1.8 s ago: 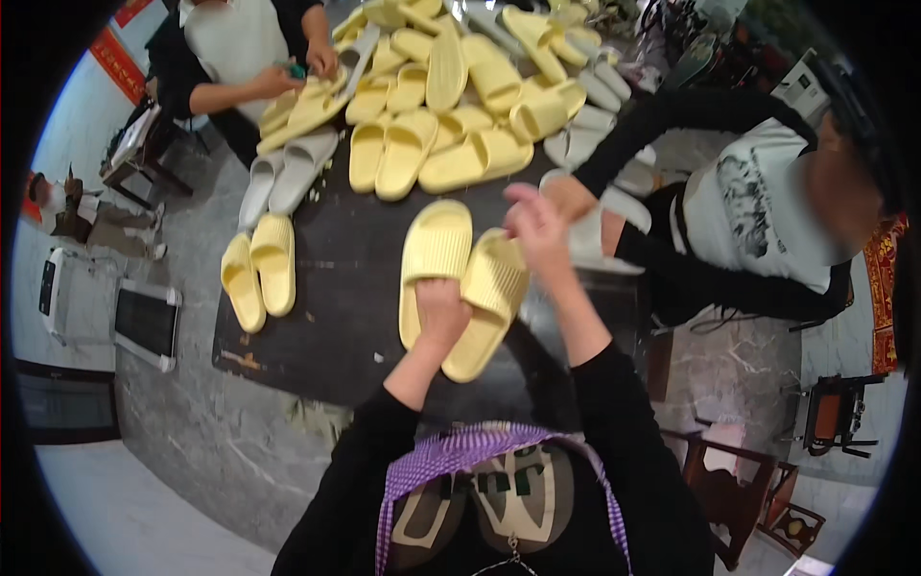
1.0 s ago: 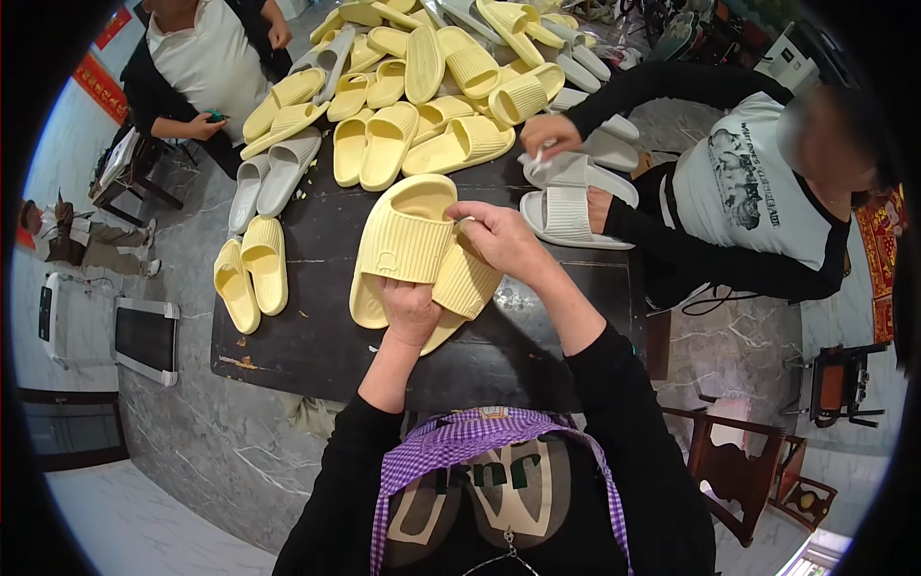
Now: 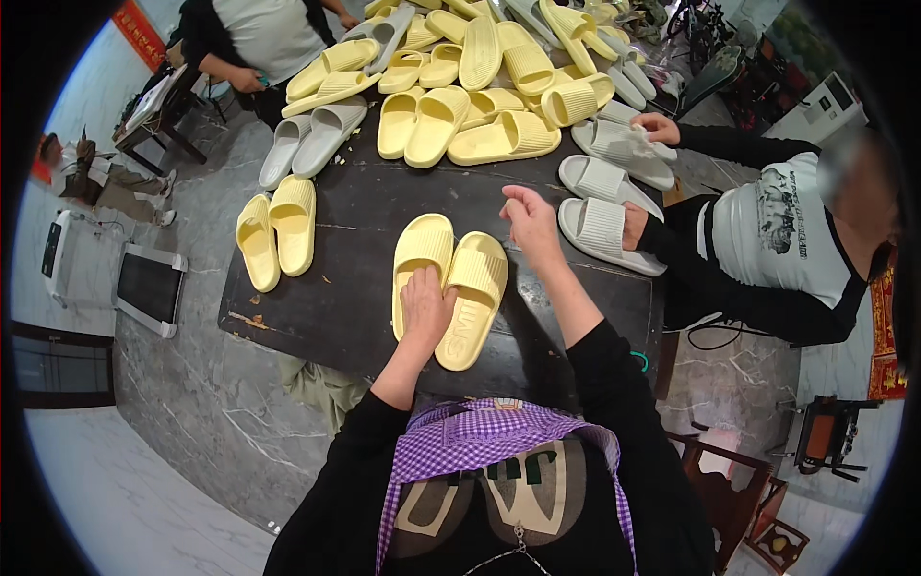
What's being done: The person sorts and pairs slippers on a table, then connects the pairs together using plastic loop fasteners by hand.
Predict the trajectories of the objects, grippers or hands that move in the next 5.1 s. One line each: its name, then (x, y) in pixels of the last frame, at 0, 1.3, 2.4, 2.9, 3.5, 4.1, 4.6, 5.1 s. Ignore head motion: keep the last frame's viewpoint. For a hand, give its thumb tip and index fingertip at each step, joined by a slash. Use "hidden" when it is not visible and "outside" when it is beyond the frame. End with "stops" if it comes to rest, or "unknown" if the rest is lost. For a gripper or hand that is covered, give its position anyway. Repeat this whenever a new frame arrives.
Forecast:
yellow slipper: (422, 266) (421, 281) (421, 281) (418, 278) (419, 289) (425, 246) stops
yellow slipper: (472, 298) (475, 302) (474, 304) (479, 308) (484, 316) (479, 290) (481, 283) (481, 282)
yellow slipper: (256, 242) (248, 245) (255, 240) (274, 275) (290, 273) stops
yellow slipper: (294, 225) (288, 226) (309, 240) (323, 278) (332, 282) (347, 269) stops
left hand: (452, 290)/(438, 271) (291, 254)/(276, 252) (280, 259)/(274, 243) (297, 282)/(295, 286) (306, 285)/(298, 279) (377, 293)/(364, 270) (392, 291)/(380, 267) (412, 290)/(402, 263)
right hand: (509, 203)/(502, 196) (511, 221)/(508, 206) (495, 251)/(493, 234) (451, 251)/(451, 228) (451, 265)/(458, 257) (459, 238)/(468, 230) (503, 276)/(512, 255) (496, 333)/(517, 300)

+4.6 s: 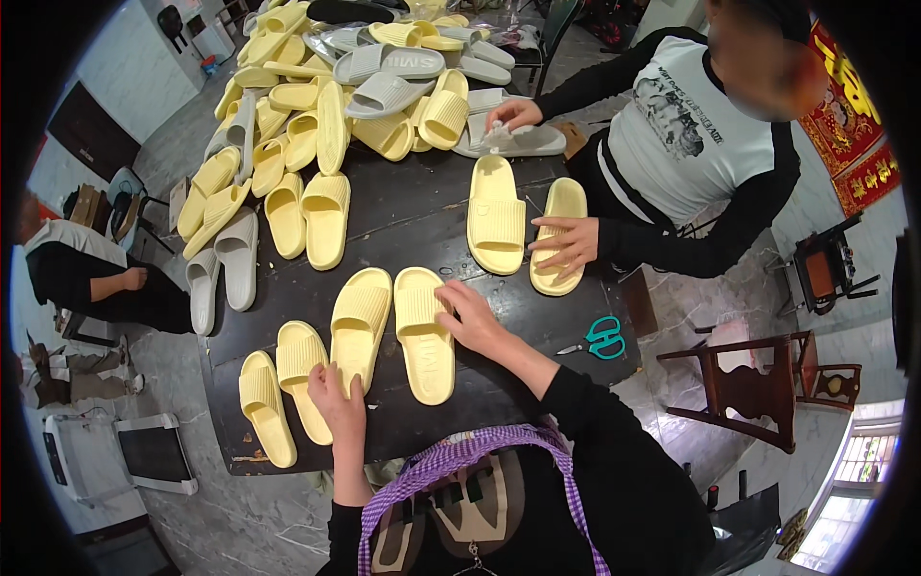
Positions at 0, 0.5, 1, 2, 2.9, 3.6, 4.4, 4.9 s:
yellow slipper: (358, 330) (358, 324) (362, 324) (367, 328) (359, 276) (370, 297) (392, 361) (392, 368)
yellow slipper: (423, 334) (423, 333) (423, 333) (421, 331) (433, 299) (415, 347) (382, 404) (362, 563)
left hand: (353, 381)/(331, 365) (369, 369)/(348, 351) (382, 372)/(359, 353) (393, 325)/(387, 337) (397, 291)/(385, 268) (408, 306)/(397, 290) (428, 358)/(421, 366) (419, 369)/(406, 372)
right hand: (439, 318)/(438, 294) (460, 370)/(463, 332) (466, 381)/(462, 342) (470, 372)/(461, 342) (425, 213)/(419, 201) (414, 216)/(410, 213) (400, 291)/(397, 283) (347, 254)/(320, 229)

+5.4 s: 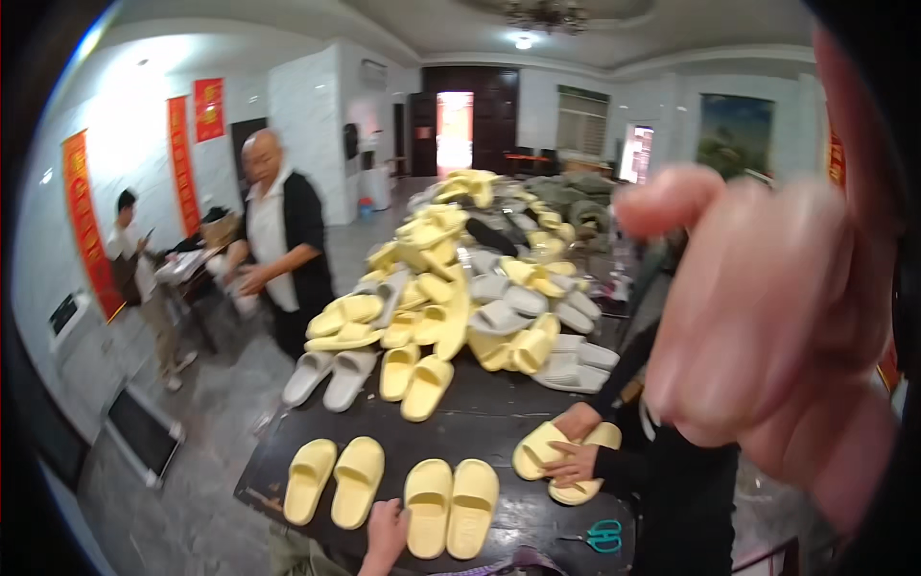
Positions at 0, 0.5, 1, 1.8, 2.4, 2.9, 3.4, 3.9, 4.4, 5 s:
yellow slipper: (427, 505) (427, 505) (427, 505) (427, 497) (446, 382) (428, 403) stops
yellow slipper: (472, 507) (472, 507) (475, 515) (472, 510) (478, 399) (467, 402) stops
thin clear plastic loop fastener: hidden hidden hidden hidden hidden hidden (246, 472) (325, 491) (341, 492) (345, 483)
left hand: (409, 513)/(401, 504) (338, 504)/(327, 498) (253, 496)/(220, 484) (305, 479)/(289, 458) (315, 487)/(301, 478) (282, 474)/(277, 470) (261, 471)/(262, 473) (313, 488)/(314, 482) (306, 506)/(311, 508) (301, 476)/(302, 479)
right hand: (778, 493)/(807, 93) (835, 370)/(818, 91) (468, 507)/(454, 468) (443, 491)/(434, 462) (456, 363)/(443, 345) (335, 478)/(325, 468) (384, 519)/(376, 513) (353, 495)/(345, 495) (394, 452)/(387, 454) (391, 458)/(384, 460)

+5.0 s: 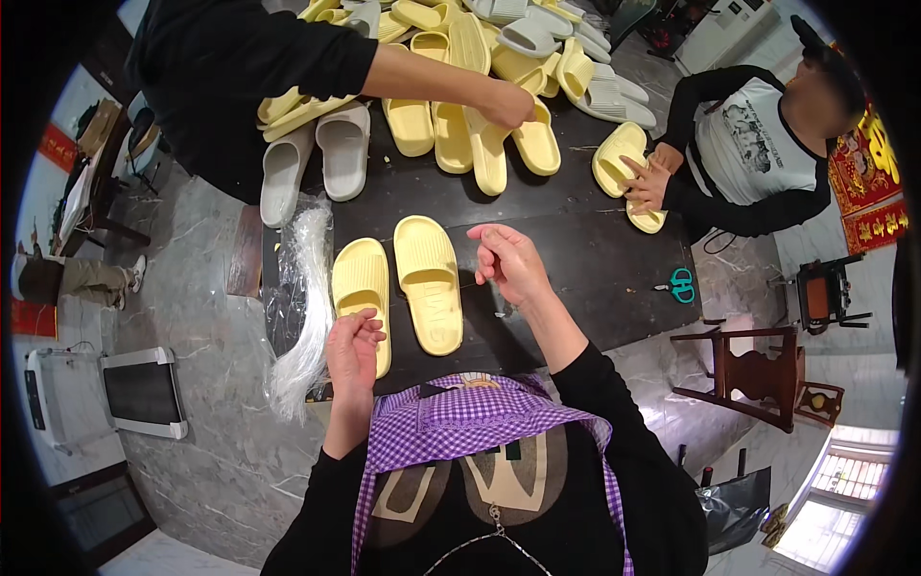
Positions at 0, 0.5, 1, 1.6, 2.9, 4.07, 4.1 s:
yellow slipper: (429, 282) (429, 282) (429, 282) (429, 282) (429, 282) (477, 289) (477, 290)
thin clear plastic loop fastener: (427, 291) (426, 303) (447, 304) (486, 278) (476, 333) (435, 305) (434, 306)
left hand: (356, 314)/(361, 317) (341, 307)/(344, 318) (355, 290)/(359, 304) (487, 287)/(487, 297) (402, 358)/(400, 361) (396, 324)/(397, 317) (393, 321)/(394, 315)
right hand: (485, 230)/(472, 236) (490, 278)/(476, 283) (518, 295)/(505, 299) (492, 286)/(484, 278) (562, 270)/(575, 275) (478, 293)/(476, 302) (479, 294)/(477, 302)

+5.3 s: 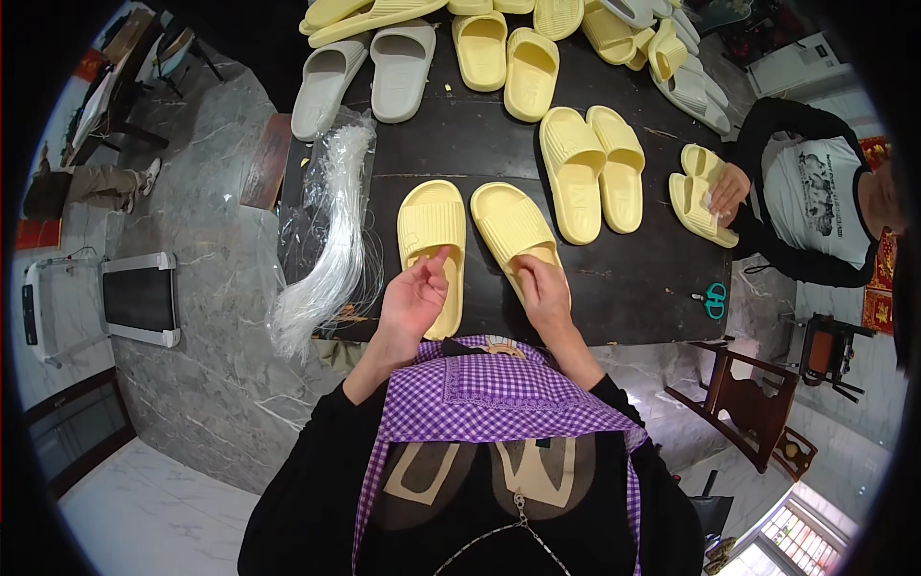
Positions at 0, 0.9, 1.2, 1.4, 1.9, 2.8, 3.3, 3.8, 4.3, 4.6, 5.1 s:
yellow slipper: (432, 253) (432, 253) (432, 253) (432, 253) (432, 253) (432, 253) (426, 248) (432, 246) (449, 254) (453, 250) (449, 234)
yellow slipper: (518, 248) (520, 251) (520, 251) (520, 251) (520, 251) (520, 251) (518, 247) (516, 241) (519, 235) (521, 230) (522, 225)
thin clear plastic loop fastener: (479, 256) (452, 264) (453, 285) (469, 287) (491, 296) (489, 278) (481, 261) (488, 250) (494, 255) (497, 241) (502, 226)
left hand: (420, 261)/(435, 250) (419, 276)/(420, 276) (429, 283)/(430, 285) (429, 272)/(431, 275) (437, 292)/(439, 291) (429, 263)/(432, 267) (439, 240)/(445, 245) (469, 243)/(460, 255) (493, 258)/(478, 274) (501, 251)/(480, 266) (501, 233)/(470, 250)
right hand: (522, 273)/(523, 264) (492, 275)/(491, 252) (482, 293)/(475, 282) (488, 306)/(483, 298) (553, 291)/(535, 286) (539, 283)/(531, 277) (515, 242)/(512, 251) (509, 245)/(502, 251) (509, 238)/(500, 239) (507, 233)/(498, 229) (518, 228)/(506, 215)

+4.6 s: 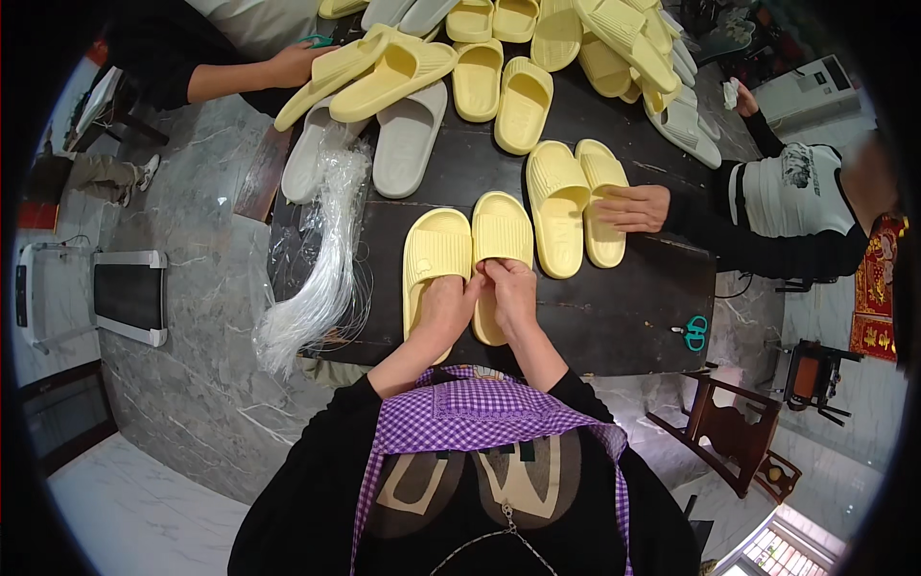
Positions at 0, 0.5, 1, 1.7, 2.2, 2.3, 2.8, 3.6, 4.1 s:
yellow slipper: (436, 278) (434, 262) stops
yellow slipper: (502, 264) (504, 259) (503, 249) (500, 257) (490, 289) (488, 289) (496, 283) stops
thin clear plastic loop fastener: (479, 271) (486, 257) (482, 258) (492, 246) (485, 255) (481, 258) (457, 307) (484, 306) (490, 313)
left hand: (483, 281)/(462, 294) (484, 263)/(453, 278) (484, 270)/(450, 284) (474, 265)/(454, 285) (468, 277)/(451, 279) (455, 281)/(444, 278) (445, 308)/(455, 294) (477, 290)/(478, 292) (491, 312)/(489, 311)
right hand: (489, 264)/(481, 259) (501, 260)/(489, 247) (501, 253)/(485, 246) (540, 236)/(537, 223) (515, 238)/(508, 240) (519, 240)/(511, 243) (486, 284)/(465, 294) (491, 309)/(480, 317) (472, 315)/(463, 328)

